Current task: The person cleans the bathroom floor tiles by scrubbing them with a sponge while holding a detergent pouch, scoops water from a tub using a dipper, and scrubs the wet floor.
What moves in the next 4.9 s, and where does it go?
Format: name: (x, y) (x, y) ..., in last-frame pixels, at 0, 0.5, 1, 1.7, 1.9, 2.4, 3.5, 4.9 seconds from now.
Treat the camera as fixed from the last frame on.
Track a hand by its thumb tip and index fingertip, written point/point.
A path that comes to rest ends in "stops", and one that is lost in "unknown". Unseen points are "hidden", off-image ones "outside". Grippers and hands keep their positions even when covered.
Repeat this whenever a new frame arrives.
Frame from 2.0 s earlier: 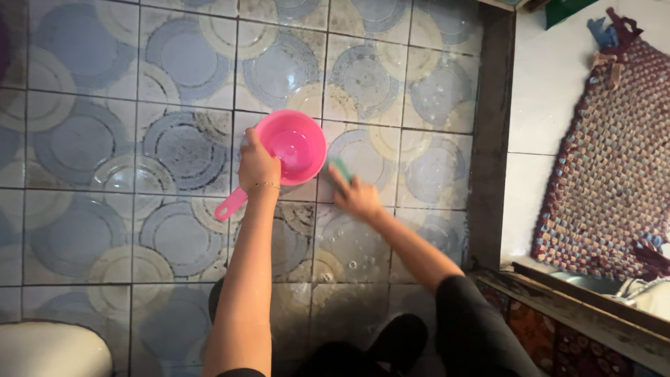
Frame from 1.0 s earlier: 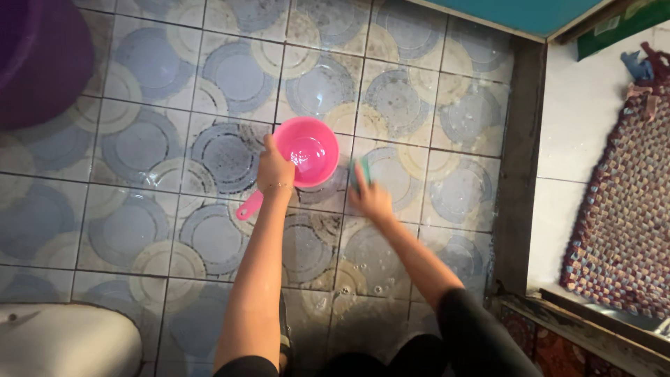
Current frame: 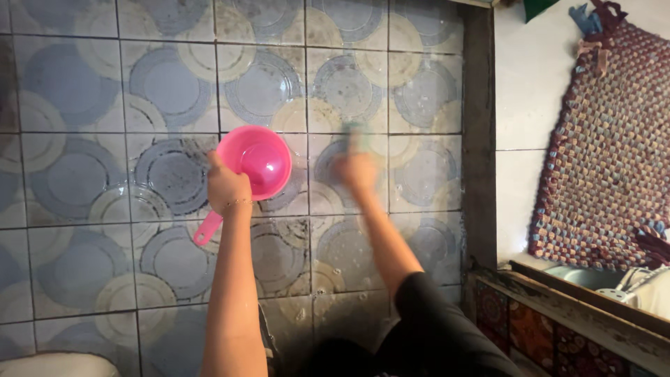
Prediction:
pink plastic water dipper: (252, 164) (253, 164) (254, 165) (252, 170) (252, 167) (243, 167) (183, 177) (167, 176)
green scrub brush: (354, 138) (377, 158) (333, 181) (370, 151) (363, 158) (351, 173) (279, 230) (237, 198)
left hand: (235, 175)/(216, 157) (236, 174)/(215, 155) (237, 176)/(215, 157) (235, 181)/(214, 161) (234, 178)/(212, 158) (221, 182)/(203, 159) (160, 179)/(134, 147) (148, 181)/(118, 155)
right hand: (339, 158)/(357, 130) (368, 173)/(382, 149) (345, 196)/(348, 168) (353, 176)/(362, 149) (353, 176)/(362, 150) (345, 194)/(354, 168) (274, 254)/(274, 221) (231, 219)/(228, 189)

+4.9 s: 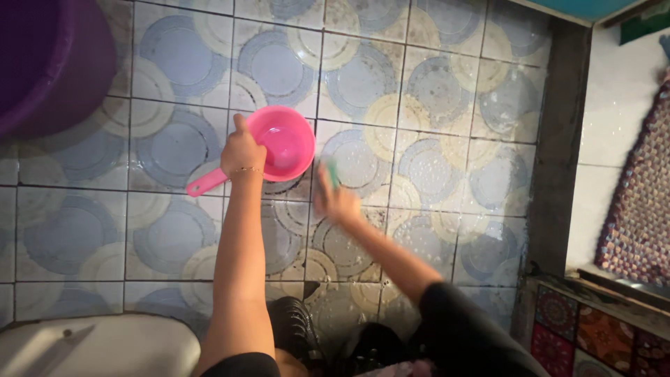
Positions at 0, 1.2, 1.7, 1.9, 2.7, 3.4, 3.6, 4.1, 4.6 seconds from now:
green scrub brush: (329, 176) (342, 126) (329, 128) (331, 187) (365, 135) (368, 158) (384, 139) (391, 153) (398, 163)
right hand: (318, 195)/(323, 166) (325, 145)/(338, 118) (315, 146)/(329, 116) (322, 194)/(329, 163) (351, 149)/(367, 123) (355, 173)/(366, 146) (369, 154)/(386, 126) (376, 167)/(391, 140) (384, 180)/(401, 152)

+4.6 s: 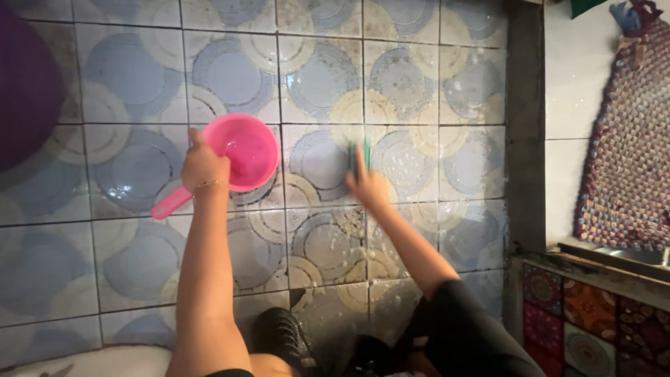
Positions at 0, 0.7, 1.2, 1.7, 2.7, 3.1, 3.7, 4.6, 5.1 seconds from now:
green scrub brush: (359, 157) (358, 159) (343, 148) (335, 130) (324, 122) (313, 132) (306, 148) (299, 134) (366, 133)
right hand: (348, 176)/(360, 146) (348, 175)/(358, 147) (333, 165)/(342, 134) (323, 149)/(333, 119) (311, 145)/(325, 114) (300, 149)/(310, 119) (294, 166)/(298, 140) (288, 155)/(300, 123) (351, 150)/(370, 123)

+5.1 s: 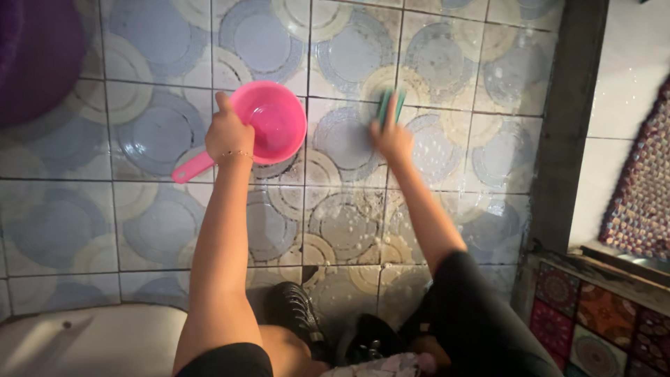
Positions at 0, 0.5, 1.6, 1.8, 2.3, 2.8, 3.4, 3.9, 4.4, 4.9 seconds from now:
pink plastic water dipper: (264, 125) (270, 124) (256, 162) (259, 163) (256, 162) (251, 161) (247, 153) (258, 136) (279, 123) (310, 120)
green scrub brush: (390, 108) (392, 177) (336, 239) (335, 157) (342, 165) (345, 145) (332, 235) (338, 235) (355, 232) (396, 220)
left hand: (243, 126)/(221, 97) (246, 131)/(231, 109) (233, 171)/(213, 153) (235, 175)/(216, 156) (235, 173)/(213, 154) (226, 172)/(206, 157) (221, 166)/(203, 150) (231, 148)/(214, 128) (250, 129)/(238, 104) (282, 124)/(272, 101)
right hand: (373, 124)/(396, 97) (381, 196)/(398, 168) (344, 248)/(331, 223) (330, 177)/(334, 142) (337, 188)/(340, 154) (339, 166)/(345, 134) (341, 255)/(326, 228) (345, 260)/(332, 229) (359, 261)/(353, 226) (386, 234)/(395, 202)

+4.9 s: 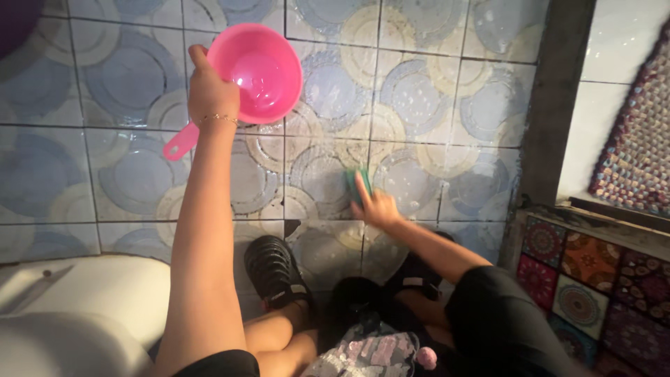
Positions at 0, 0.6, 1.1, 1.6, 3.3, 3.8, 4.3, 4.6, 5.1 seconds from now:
pink plastic water dipper: (252, 76) (261, 81) (258, 72) (259, 70) (257, 55) (272, 46) (234, 51) (239, 60) (258, 70)
green scrub brush: (359, 186) (373, 117) (363, 148) (297, 208) (380, 195) (316, 209) (294, 216) (307, 120) (366, 123)
left hand: (220, 82)/(204, 55) (230, 84)/(215, 56) (228, 78)/(211, 43) (225, 71)/(209, 36) (226, 60)/(202, 21) (239, 54)/(220, 15) (208, 61)/(188, 33) (205, 70)/(187, 41) (227, 74)/(214, 43)
right hand: (351, 200)/(358, 167) (357, 139)/(373, 113) (355, 170)/(364, 137) (314, 232)/(289, 212) (381, 223)/(362, 198) (319, 226)/(297, 205) (298, 223)/(283, 200) (299, 146)/(305, 113) (352, 146)/(367, 115)

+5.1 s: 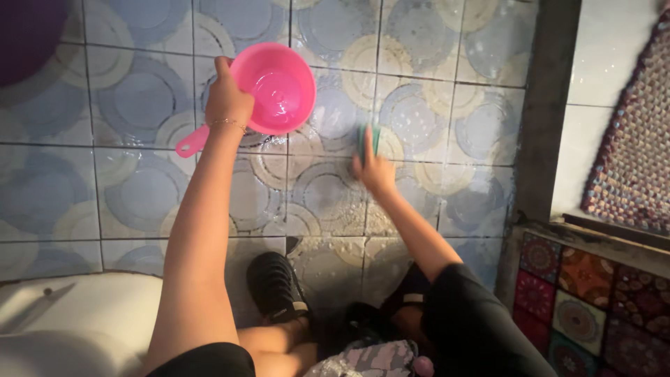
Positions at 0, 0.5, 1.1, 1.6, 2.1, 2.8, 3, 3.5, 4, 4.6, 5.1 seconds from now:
pink plastic water dipper: (269, 91) (278, 99) (267, 88) (202, 75) (152, 64) (156, 85) (156, 82) (153, 77) (158, 71) (170, 77) (184, 80)
green scrub brush: (368, 142) (371, 139) (359, 161) (302, 155) (261, 164) (256, 62) (245, 135) (240, 168) (258, 121) (282, 54) (300, 58)
left hand: (241, 94)/(230, 66) (250, 96)/(244, 67) (239, 88)/(230, 61) (173, 80)/(159, 55) (122, 78)/(99, 51) (126, 98)/(104, 79) (127, 97)/(101, 75) (124, 91)/(95, 67) (130, 85)/(104, 65) (139, 85)/(119, 65) (153, 85)/(134, 62)
right hand: (354, 164)/(369, 135) (357, 160)/(371, 132) (347, 169)/(358, 139) (299, 166)/(303, 129) (267, 176)/(259, 143) (248, 94)/(253, 56) (245, 151)/(241, 113) (242, 168)/(233, 129) (261, 142)/(259, 103) (270, 93)/(278, 57) (285, 87)/(300, 51)

